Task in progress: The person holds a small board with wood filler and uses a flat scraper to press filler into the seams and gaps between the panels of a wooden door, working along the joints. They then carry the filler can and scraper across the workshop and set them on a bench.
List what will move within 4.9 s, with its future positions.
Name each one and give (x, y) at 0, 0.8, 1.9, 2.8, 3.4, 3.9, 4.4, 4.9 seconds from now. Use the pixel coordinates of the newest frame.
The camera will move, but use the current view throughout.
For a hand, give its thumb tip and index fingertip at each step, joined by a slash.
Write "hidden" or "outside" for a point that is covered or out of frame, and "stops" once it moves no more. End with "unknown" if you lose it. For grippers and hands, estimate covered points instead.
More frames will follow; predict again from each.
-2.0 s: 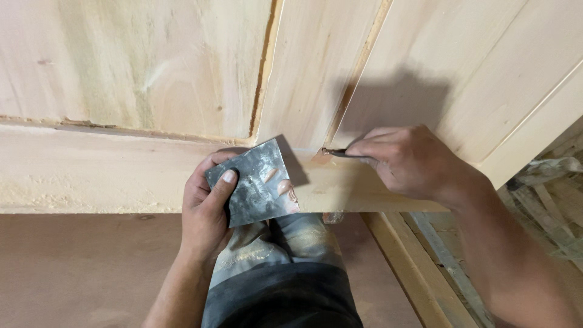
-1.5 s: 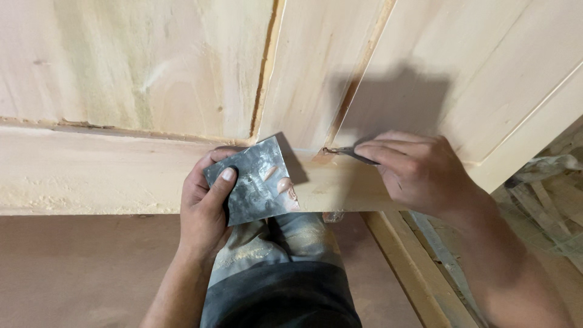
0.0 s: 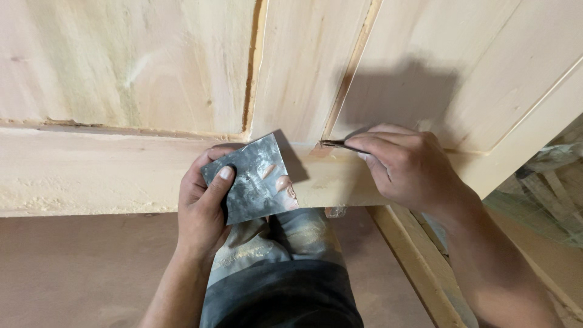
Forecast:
gray metal scraper plate with filler: (252, 179) (242, 190) outside outside outside outside outside outside
dark flat metal scraper: (344, 145) (398, 158) outside outside outside outside outside outside
left hand: (230, 168)/(236, 156) (233, 167)/(240, 150) (164, 286)/(186, 259) outside outside outside outside outside
right hand: (365, 147)/(349, 144) (411, 153)/(405, 138) (243, 249)/(245, 222) outside outside outside outside outside

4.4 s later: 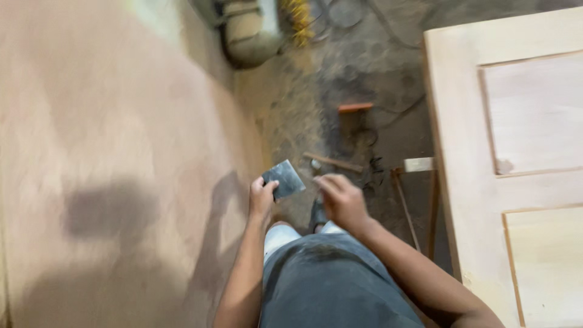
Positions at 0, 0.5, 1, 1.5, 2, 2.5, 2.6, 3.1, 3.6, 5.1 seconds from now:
gray metal scraper plate with filler: (284, 179) (293, 102) (301, 32) outside outside outside outside outside outside outside
dark flat metal scraper: (321, 185) (362, 123) (354, 45) outside outside outside outside outside outside outside
left hand: (278, 180)/(280, 178) (338, 131)/(344, 111) (297, 42)/(299, 36) (366, 8)/(371, 8) outside outside outside outside outside outside
right hand: (323, 188)/(317, 180) (365, 116)/(367, 114) (359, 60)/(372, 52) outside/(388, 1) outside outside outside outside outside outside

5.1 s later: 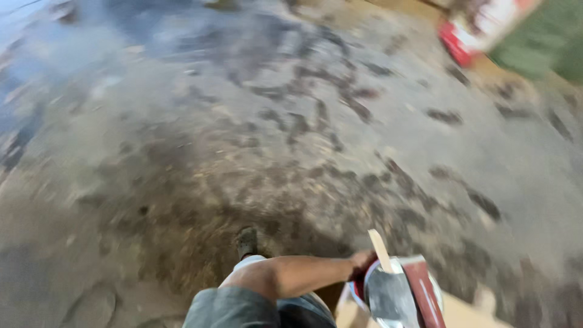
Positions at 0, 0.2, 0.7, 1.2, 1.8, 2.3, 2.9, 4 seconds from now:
gray metal scraper plate with filler: (392, 296) (345, 242) (159, 181) outside outside outside outside outside
dark flat metal scraper: (392, 296) (345, 242) (159, 181) outside outside outside outside outside
filler can with red label: (394, 293) (352, 236) (177, 169) (6, 186) outside outside outside outside
wooden stirring stick: (383, 260) (336, 213) (139, 167) outside outside outside outside outside
dark red hardener tube: (423, 292) (382, 219) (195, 142) (23, 166) outside outside outside outside
left hand: (391, 246)/(398, 255) (346, 208)/(354, 216) (157, 161)/(173, 158) outside/(7, 192) outside outside outside outside
right hand: (417, 245)/(398, 240) (364, 174)/(348, 177) (170, 128)/(166, 140) (40, 156)/(42, 170) outside outside outside outside

